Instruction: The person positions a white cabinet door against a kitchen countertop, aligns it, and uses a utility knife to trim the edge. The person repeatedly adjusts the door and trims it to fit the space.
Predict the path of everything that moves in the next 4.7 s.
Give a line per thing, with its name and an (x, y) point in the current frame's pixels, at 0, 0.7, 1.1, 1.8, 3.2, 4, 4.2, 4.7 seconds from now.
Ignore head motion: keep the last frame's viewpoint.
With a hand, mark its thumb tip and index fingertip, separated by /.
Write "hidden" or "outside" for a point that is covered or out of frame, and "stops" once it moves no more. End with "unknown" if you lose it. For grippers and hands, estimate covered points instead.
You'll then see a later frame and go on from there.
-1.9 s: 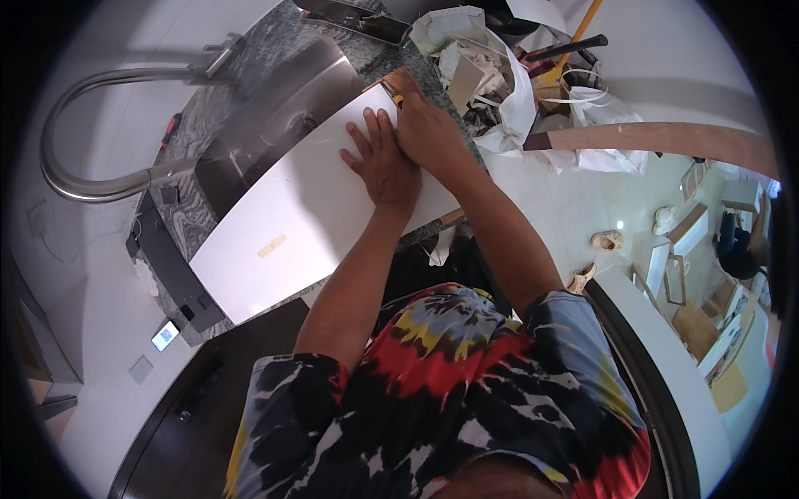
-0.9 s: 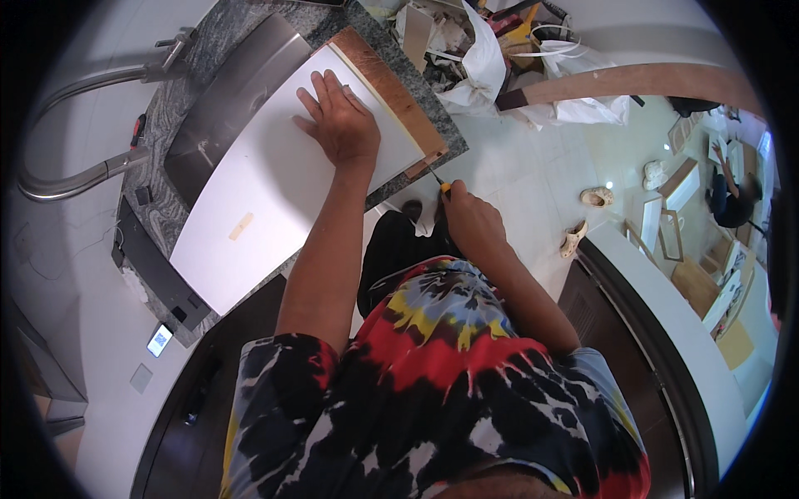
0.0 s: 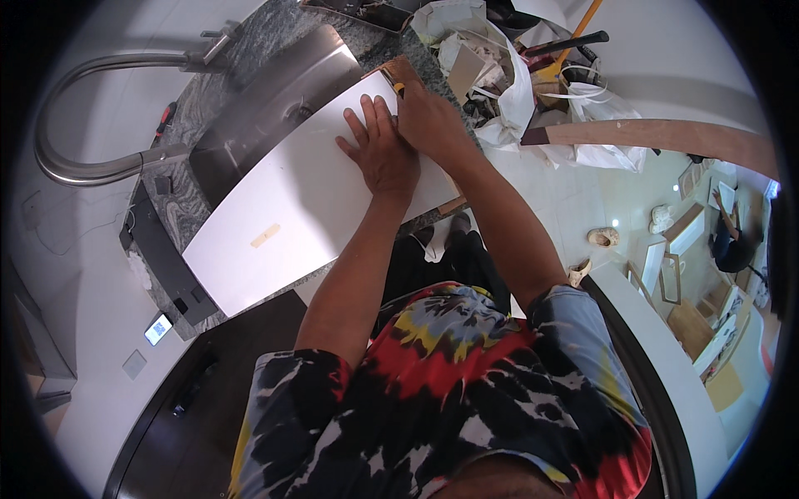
yellow and black utility knife: (398, 87) (426, 136) (470, 222) (402, 90) (461, 147) (400, 96) (475, 229) (450, 132)
left hand: (398, 126)/(376, 102) (394, 122)/(374, 100) (390, 119)/(374, 97) (394, 122)/(374, 100) (391, 121)/(373, 97) (396, 127)/(375, 103) (390, 123)/(373, 101) (386, 115)/(367, 94)
right hand: (403, 105)/(412, 100) (432, 155)/(441, 152) (473, 236)/(482, 236) (401, 112)/(416, 100) (458, 165)/(470, 163) (404, 123)/(410, 102) (481, 245)/(487, 238) (444, 152)/(454, 143)

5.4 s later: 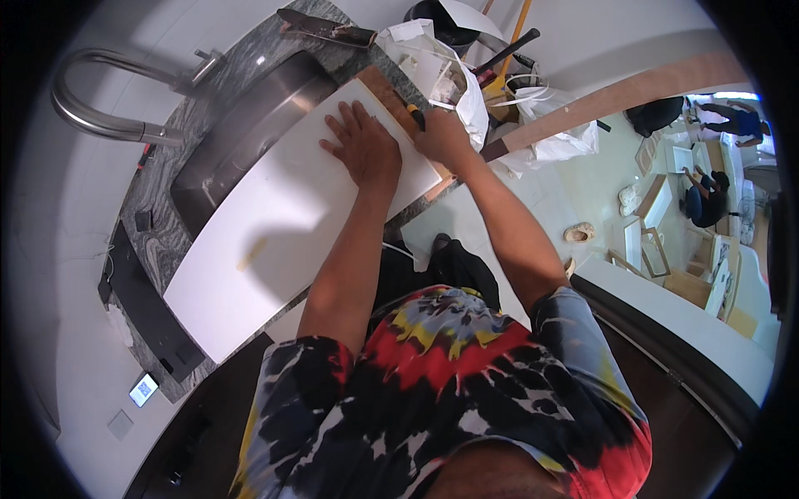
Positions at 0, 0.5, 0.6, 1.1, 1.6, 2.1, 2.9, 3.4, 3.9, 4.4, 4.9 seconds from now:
white cabinet door panel: (290, 218) (290, 218) (290, 218) (290, 218) (290, 218) (290, 218) (290, 218) (290, 218) (302, 204) (301, 200) (341, 271)
yellow and black utility knife: (416, 114) (362, 91) (362, 90) (448, 197) (460, 157) (391, 63) (533, 69) (507, 51) (420, 192) (437, 143) (341, 85)
thin cut-off edge strip: hidden hidden hidden (384, 128) (384, 128) (395, 115) hidden hidden hidden hidden hidden
left hand: (375, 124)/(352, 106) (369, 133)/(347, 109) (368, 133)/(349, 109) (361, 122)/(343, 105) (358, 125)/(342, 110) (371, 124)/(353, 106) (374, 125)/(356, 105) (362, 141)/(351, 120) (265, 130)/(253, 157) (278, 171)/(241, 211) (368, 299)/(357, 274)
right hand: (413, 132)/(424, 128) (369, 103)/(373, 98) (368, 103)/(371, 99) (460, 209)/(459, 202) (450, 169)/(461, 168) (378, 89)/(398, 76) (516, 73)/(531, 72) (490, 59)/(496, 56) (423, 202)/(423, 174) (425, 155)/(425, 151) (355, 90)/(345, 79)

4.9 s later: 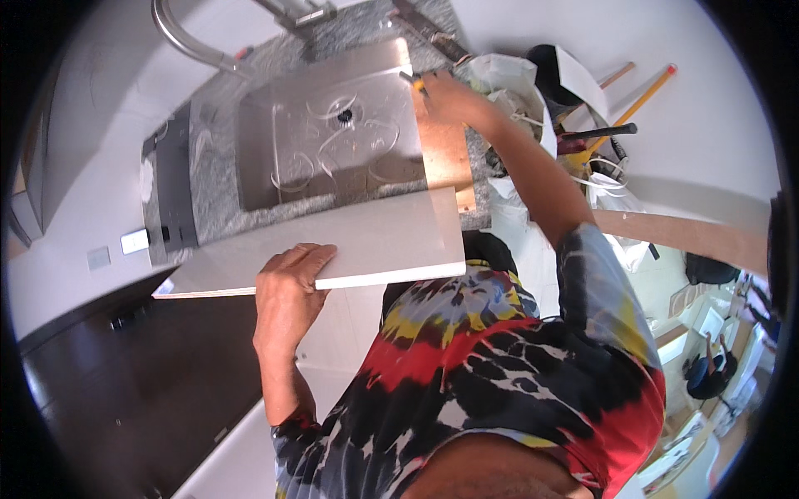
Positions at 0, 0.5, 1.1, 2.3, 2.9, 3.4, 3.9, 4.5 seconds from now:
white cabinet door panel: (327, 243) (336, 272) (329, 273) (341, 236) (341, 263) (339, 265) (338, 259) (331, 254)
yellow and black utility knife: (419, 86) (427, 64) (422, 55) stops
wooden hand plane: (431, 34) (463, 71) (508, 136) (475, 278) (476, 299) (476, 271) (435, 338) (421, 353)
left hand: (327, 277)/(328, 252) (359, 315)/(369, 290) (383, 317)/(395, 290) (371, 297)/(367, 275) (384, 319)/(385, 304) (397, 324)/(397, 305) (391, 321)/(390, 301) (390, 317)/(391, 297)
right hand: (428, 97)/(426, 82) (408, 35)/(424, 26) (512, 125)/(504, 130) (454, 282)/(471, 263) (479, 285)/(473, 276) (474, 251)/(480, 244) (433, 325)/(447, 310) (419, 343)/(432, 328)

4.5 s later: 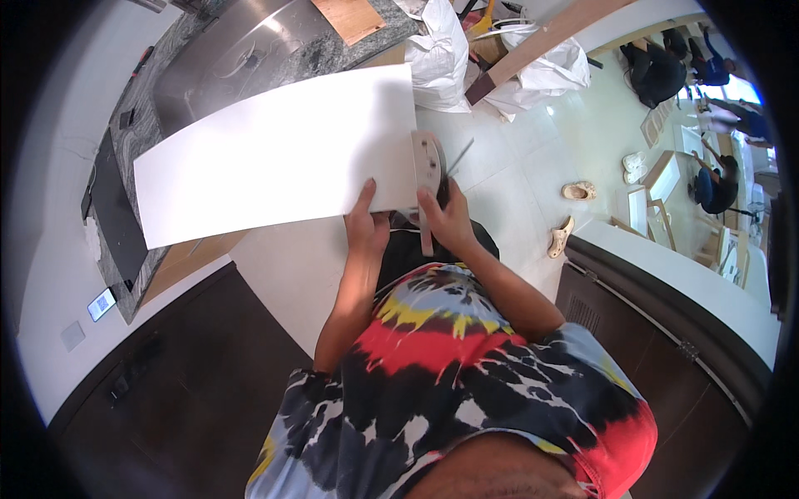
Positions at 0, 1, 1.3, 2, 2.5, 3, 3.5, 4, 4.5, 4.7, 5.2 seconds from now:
white cabinet door panel: (282, 152) (260, 127) (221, 127) (221, 127) (274, 88) (269, 112) (281, 165) (282, 175) (288, 175) (293, 175) (306, 170)
wooden hand plane: (429, 185) outside outside outside outside stops
small black sandpaper piece: (126, 119) (126, 119) (126, 119) (142, 104) (433, 99) (400, 109) (420, 108) (410, 144) (394, 147) (400, 179) (401, 129)
left hand: (374, 181)/(366, 167) (378, 128)/(384, 126) (237, 184)/(243, 185) (138, 98)/(136, 110) (307, 125)/(320, 135) (352, 125)/(359, 117) (370, 209)/(369, 193) (362, 223)/(365, 205) (350, 220)/(350, 205) (355, 223)/(357, 209) (364, 220)/(365, 206)
right hand: (422, 190)/(429, 174) outside outside (339, 106)/(348, 79) (415, 109)/(427, 84) (388, 115)/(404, 95) (401, 108)/(428, 98) (393, 140)/(419, 124) (377, 150)/(408, 125) (383, 191)/(417, 155) (384, 135)/(417, 106)

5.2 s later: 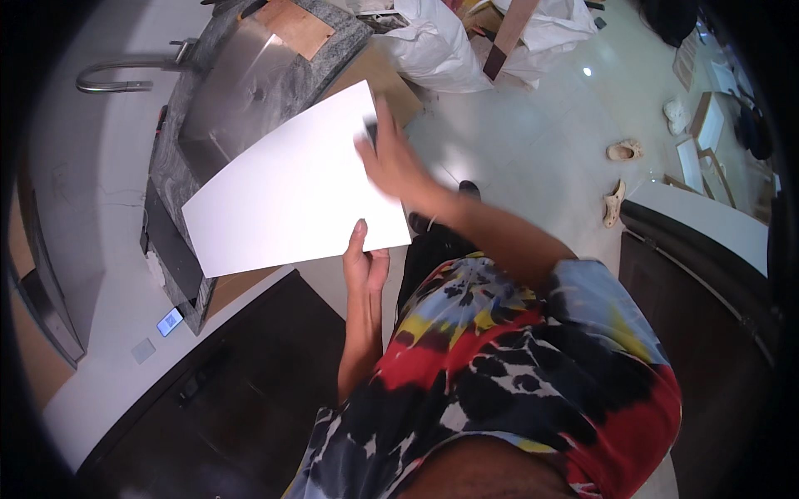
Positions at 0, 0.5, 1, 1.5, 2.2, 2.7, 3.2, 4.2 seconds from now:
white cabinet door panel: (302, 190) (286, 200) (281, 205) (272, 198) (179, 253) (349, 138) (201, 206) (258, 108)
small black sandpaper piece: (372, 132) (378, 101) (53, 153) hidden hidden hidden hidden hidden
left hand: (363, 223)/(366, 209) (369, 221)/(368, 203) (389, 206)/(393, 191) (424, 195)/(424, 178) (245, 244)/(249, 215) (289, 222)/(319, 211) (159, 323)/(183, 318) (226, 72)/(219, 102)
right hand: (357, 143)/(386, 105) (374, 108)/(387, 84) (59, 229)/(28, 237) (311, 252)/(271, 230) (334, 182)/(300, 163) (463, 161)/(459, 150) (392, 107)/(394, 95) (359, 68)/(360, 37)

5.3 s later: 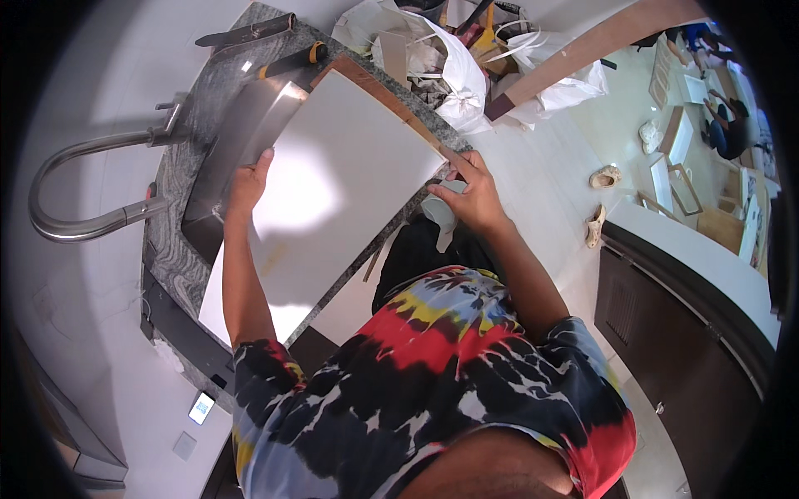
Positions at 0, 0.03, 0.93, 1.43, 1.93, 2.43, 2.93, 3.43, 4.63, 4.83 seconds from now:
yellow and black utility knife: (293, 61) (293, 61) (293, 61) (326, 19) (357, 88) (353, 84) (380, 106) (450, 170) (358, 86) (356, 85)
left hand: (273, 151)/(262, 181) (272, 152)/(261, 181) (318, 141)/(296, 128) (366, 121)/(339, 107) (364, 126)/(340, 109) (369, 127)/(343, 109) (364, 123)/(340, 107) (360, 120)/(338, 105) (370, 126)/(343, 110) (371, 126)/(343, 109)
right hand: (434, 190)/(444, 149) (434, 192)/(444, 150) (334, 73)/(331, 61) (340, 47)/(339, 36) (366, 107)/(376, 100) (368, 102)/(374, 96) (397, 122)/(399, 115) (461, 188)/(469, 185) (368, 101)/(378, 97) (368, 102)/(375, 96)

